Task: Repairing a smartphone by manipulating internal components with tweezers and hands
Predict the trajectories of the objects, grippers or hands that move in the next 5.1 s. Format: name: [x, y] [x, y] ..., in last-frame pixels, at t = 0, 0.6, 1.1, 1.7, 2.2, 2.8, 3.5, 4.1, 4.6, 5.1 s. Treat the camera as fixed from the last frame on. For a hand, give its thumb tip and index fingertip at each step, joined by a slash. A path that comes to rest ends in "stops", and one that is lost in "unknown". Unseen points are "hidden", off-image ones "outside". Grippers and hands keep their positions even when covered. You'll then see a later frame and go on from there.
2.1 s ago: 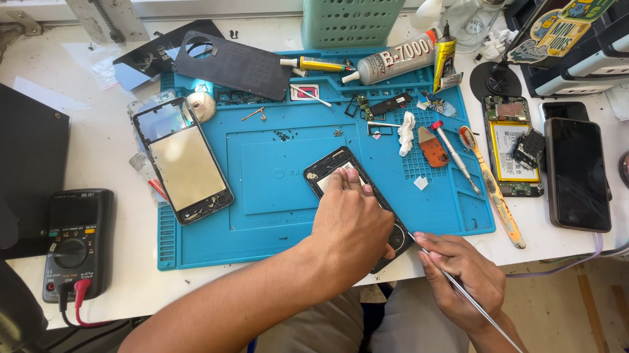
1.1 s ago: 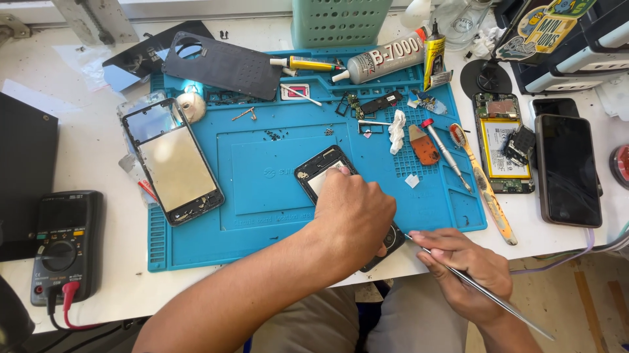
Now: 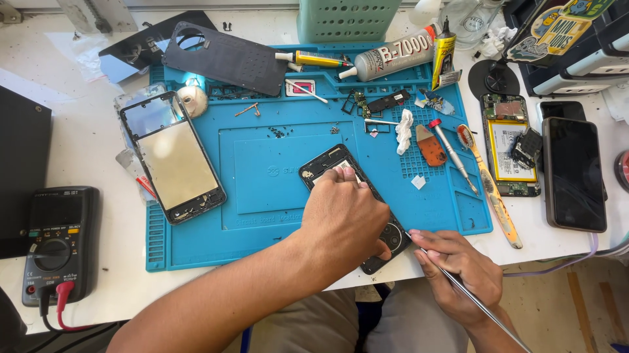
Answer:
long metal tweezers: [472, 298] [471, 285] [475, 289] [451, 293] [476, 293] [449, 293] [459, 301] [486, 281] [488, 283] [494, 261]
left hand: [392, 262]/[361, 208] [394, 261]/[362, 203] [392, 263]/[359, 212] [393, 259]/[363, 212] [391, 263]/[363, 206] [393, 261]/[360, 209] [396, 262]/[359, 209] [390, 264]/[362, 212] [409, 236]/[400, 226] [405, 227]/[397, 232]
right hand: [414, 253]/[428, 259] [414, 246]/[427, 254] [415, 252]/[427, 259] [404, 244]/[413, 250] [415, 251]/[431, 257] [402, 240]/[413, 250] [410, 251]/[422, 261] [417, 248]/[431, 248] [419, 250]/[434, 247] [439, 225]/[435, 231]

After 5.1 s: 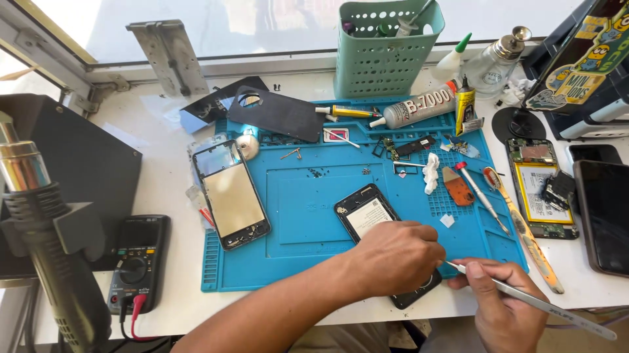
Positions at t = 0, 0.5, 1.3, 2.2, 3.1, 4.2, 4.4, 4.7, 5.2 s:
long metal tweezers: [531, 301] [544, 302] [507, 301] [519, 317] [484, 319] [542, 323] [533, 315] [509, 336] [484, 327]
left hand: [438, 263]/[430, 267] [434, 254]/[425, 265] [437, 253]/[427, 255] [447, 280]/[414, 253] [421, 273]/[370, 196] [436, 254]/[430, 257] [447, 336]/[421, 310] [427, 254]/[392, 223] [394, 246]/[365, 196]
right hand: [472, 262]/[468, 268] [495, 263]/[487, 278] [463, 290]/[454, 273] [469, 291]/[481, 292] [444, 284]/[457, 295] [501, 299]/[512, 303] [488, 295]/[497, 296] [469, 297]/[478, 306] [449, 288]/[462, 305]

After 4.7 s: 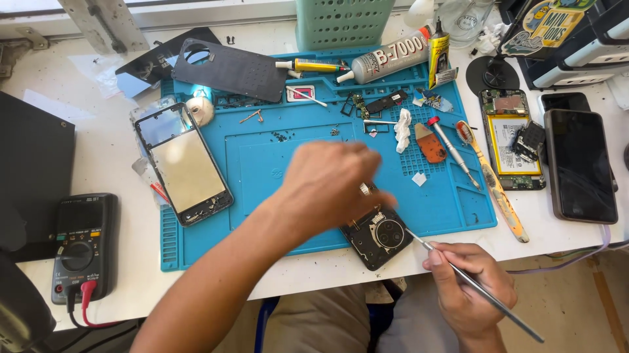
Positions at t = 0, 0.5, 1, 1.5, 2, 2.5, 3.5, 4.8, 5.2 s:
long metal tweezers: [475, 285] [451, 279] [459, 280] [441, 257] [460, 268] [459, 263] [452, 267] [445, 261] [430, 262]
left hand: [395, 212]/[360, 182] [364, 207]/[332, 156] stops
right hand: [437, 251]/[446, 260] [418, 244]/[431, 259] [421, 241]/[430, 254] [402, 223]/[414, 237] [422, 236]/[432, 249] [421, 232]/[430, 244] [415, 234]/[424, 247] [410, 229]/[418, 243] [397, 225]/[408, 238]

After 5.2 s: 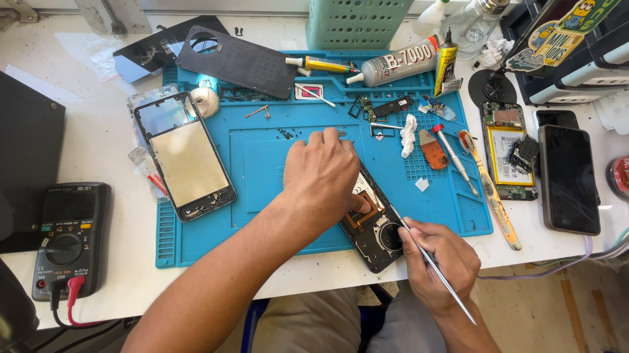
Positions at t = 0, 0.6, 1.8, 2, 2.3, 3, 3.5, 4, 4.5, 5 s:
long metal tweezers: [434, 267] [459, 265] [441, 269] [445, 264] [458, 275] [439, 276] [442, 276] [445, 280] [438, 278] [427, 283]
right hand: [402, 230]/[413, 243] [422, 236]/[430, 242] [407, 234]/[416, 242] [411, 233]/[421, 240] [421, 240]/[430, 252] [407, 237]/[417, 249] [409, 240]/[420, 248] [412, 242]/[422, 257] [407, 238]/[418, 253] [399, 241]/[411, 251]

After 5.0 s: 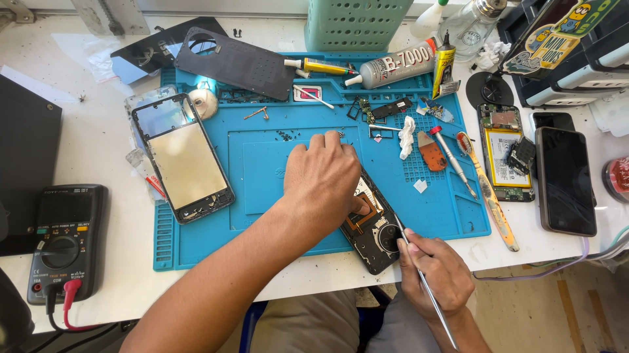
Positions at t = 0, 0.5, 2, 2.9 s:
long metal tweezers: [427, 285] [450, 275] [472, 261] [457, 269]
left hand: [370, 214]/[341, 166] [394, 217]/[391, 219] [397, 216]/[390, 210] [387, 198]/[383, 200]
right hand: [399, 243]/[410, 253] [413, 237]/[421, 245] [435, 232]/[439, 239] [422, 237]/[431, 242]

